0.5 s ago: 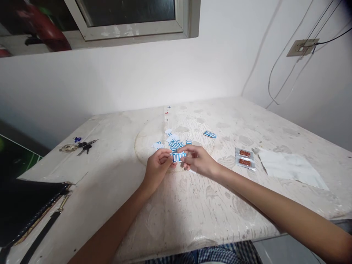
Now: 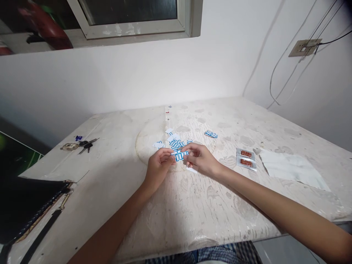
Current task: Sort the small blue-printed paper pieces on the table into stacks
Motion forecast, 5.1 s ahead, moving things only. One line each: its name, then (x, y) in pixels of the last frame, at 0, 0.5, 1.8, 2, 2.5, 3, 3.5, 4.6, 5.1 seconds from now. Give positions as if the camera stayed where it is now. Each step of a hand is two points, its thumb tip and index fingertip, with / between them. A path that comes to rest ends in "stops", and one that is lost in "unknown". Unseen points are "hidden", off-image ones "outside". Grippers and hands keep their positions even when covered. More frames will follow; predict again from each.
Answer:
left hand: (176, 157)/(174, 154) (175, 156)/(175, 154) (178, 161)/(173, 157) (178, 162)/(176, 160) (178, 163)/(177, 160) (175, 164)/(177, 159) (176, 163)/(178, 159) (179, 160)/(179, 159) (179, 159)/(178, 156)
right hand: (183, 157)/(182, 152) (184, 156)/(182, 151) (181, 158)/(180, 155) (184, 160)/(179, 159) (186, 161)/(179, 159) (186, 160)/(177, 161) (188, 159)/(179, 157) (192, 158)/(182, 159) (188, 153)/(181, 152)

